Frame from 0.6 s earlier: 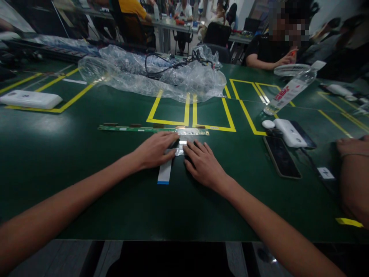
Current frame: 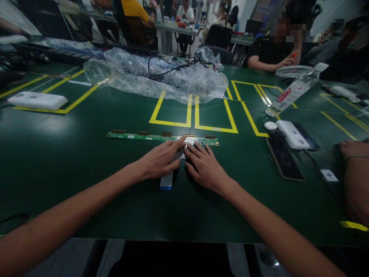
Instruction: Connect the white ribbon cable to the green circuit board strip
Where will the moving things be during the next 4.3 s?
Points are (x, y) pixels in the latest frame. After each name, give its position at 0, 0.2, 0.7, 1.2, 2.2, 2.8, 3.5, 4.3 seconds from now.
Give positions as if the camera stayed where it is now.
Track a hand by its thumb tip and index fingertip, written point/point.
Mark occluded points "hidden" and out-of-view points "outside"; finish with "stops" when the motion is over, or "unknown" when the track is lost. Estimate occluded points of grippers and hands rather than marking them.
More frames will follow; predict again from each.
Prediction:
white ribbon cable: (167, 177) (166, 178) (166, 177) (167, 177) (173, 176) (176, 175) (176, 171) (170, 178)
green circuit board strip: (163, 138) (162, 138) (160, 138) (160, 139) (93, 125) (52, 116) (56, 119) (169, 138)
right hand: (186, 164)/(182, 148) (188, 161)/(183, 149) (191, 158)/(184, 149) (192, 156)/(185, 146) (193, 155)/(187, 147) (188, 162)/(183, 145) stops

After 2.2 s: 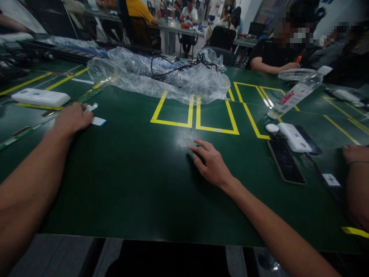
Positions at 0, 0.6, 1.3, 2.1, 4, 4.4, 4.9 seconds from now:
white ribbon cable: (173, 176) (177, 175) (176, 171) (171, 178) (104, 121) (183, 174) (181, 168)
green circuit board strip: (100, 124) (56, 113) (59, 116) (170, 138) (62, 111) stops
right hand: (194, 156)/(188, 147) (189, 163)/(184, 145) (190, 163)/(187, 148) (188, 162)/(187, 147) (193, 157)/(189, 146) (192, 160)/(188, 144) (192, 161)/(189, 146)

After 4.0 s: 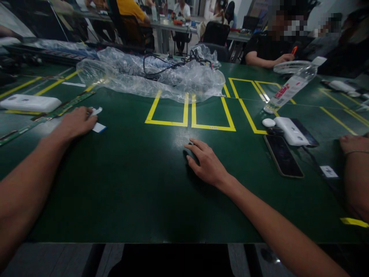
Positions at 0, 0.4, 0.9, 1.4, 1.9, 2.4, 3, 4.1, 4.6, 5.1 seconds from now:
white ribbon cable: (96, 124) (178, 174) (177, 168) (177, 168) (176, 170) (176, 172) (133, 127) (86, 118) (172, 170) (171, 165)
green circuit board strip: (51, 116) (51, 116) (51, 116) (60, 120) (157, 141) (156, 142) (94, 126) (45, 117) stops
left hand: (103, 113)/(96, 112) (179, 159)/(185, 147) (128, 117)/(120, 113) (114, 115)/(106, 112) (176, 157)/(182, 141) (177, 159)/(185, 146) (131, 123)/(129, 116) (86, 111)/(79, 112) (176, 156)/(183, 143) (127, 120)/(122, 113)

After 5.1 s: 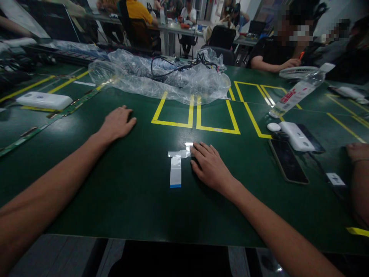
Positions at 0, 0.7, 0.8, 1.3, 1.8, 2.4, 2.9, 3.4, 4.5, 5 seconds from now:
white ribbon cable: (176, 165) (177, 165) (177, 164) (177, 165) (177, 170) (179, 169) (177, 170) (179, 168) (120, 126) (178, 165)
green circuit board strip: (61, 115) (63, 116) (62, 118) (132, 115) (182, 131) (180, 129) (173, 130) (171, 132) (54, 115) (54, 115)
left hand: (135, 119)/(130, 112) (103, 113)/(92, 111) (102, 114)/(90, 113) (151, 127)/(150, 117) (185, 154)/(190, 140) (185, 156)/(191, 144) (185, 157)/(188, 144) (185, 156)/(189, 143) (131, 124)/(132, 115) (165, 138)/(166, 129)

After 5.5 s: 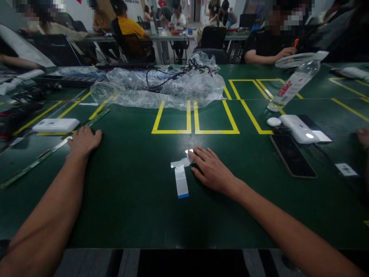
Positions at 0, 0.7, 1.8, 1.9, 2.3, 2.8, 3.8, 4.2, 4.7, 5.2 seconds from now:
white ribbon cable: (180, 173) (178, 191) (100, 140) (100, 139) (152, 155) (180, 177) (180, 177) (163, 174) (164, 181) (163, 186)
green circuit board strip: (62, 143) (161, 149) (68, 143) (65, 142) (62, 144) (62, 144) (85, 138) (133, 139) (151, 147) (148, 150)
left hand: (114, 126)/(118, 137) (189, 169)/(190, 151) (101, 129)/(97, 129) (101, 132)/(95, 131) (157, 147)/(157, 135) (142, 134)/(137, 125) (117, 132)/(113, 129) (161, 149)/(161, 138) (173, 159)/(178, 148) (173, 165)/(177, 152)
right hand: (192, 169)/(188, 152) (188, 173)/(184, 154) (195, 163)/(190, 149) (195, 164)/(190, 150) (193, 165)/(188, 150) (190, 170)/(187, 153) (191, 170)/(188, 153) (175, 171)/(173, 153) stops

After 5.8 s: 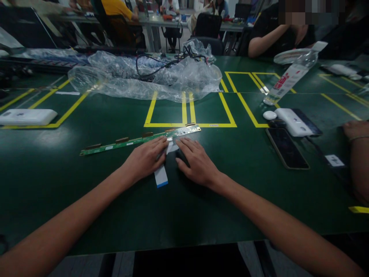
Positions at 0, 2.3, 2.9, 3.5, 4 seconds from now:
white ribbon cable: (160, 169) (164, 162) (163, 168) stops
green circuit board strip: (142, 140) (49, 131) (162, 133) (169, 135) (165, 136)
left hand: (166, 153)/(169, 142) (94, 125)/(81, 123) (168, 152)/(171, 138) (171, 156)/(178, 145) (169, 158)/(178, 144)

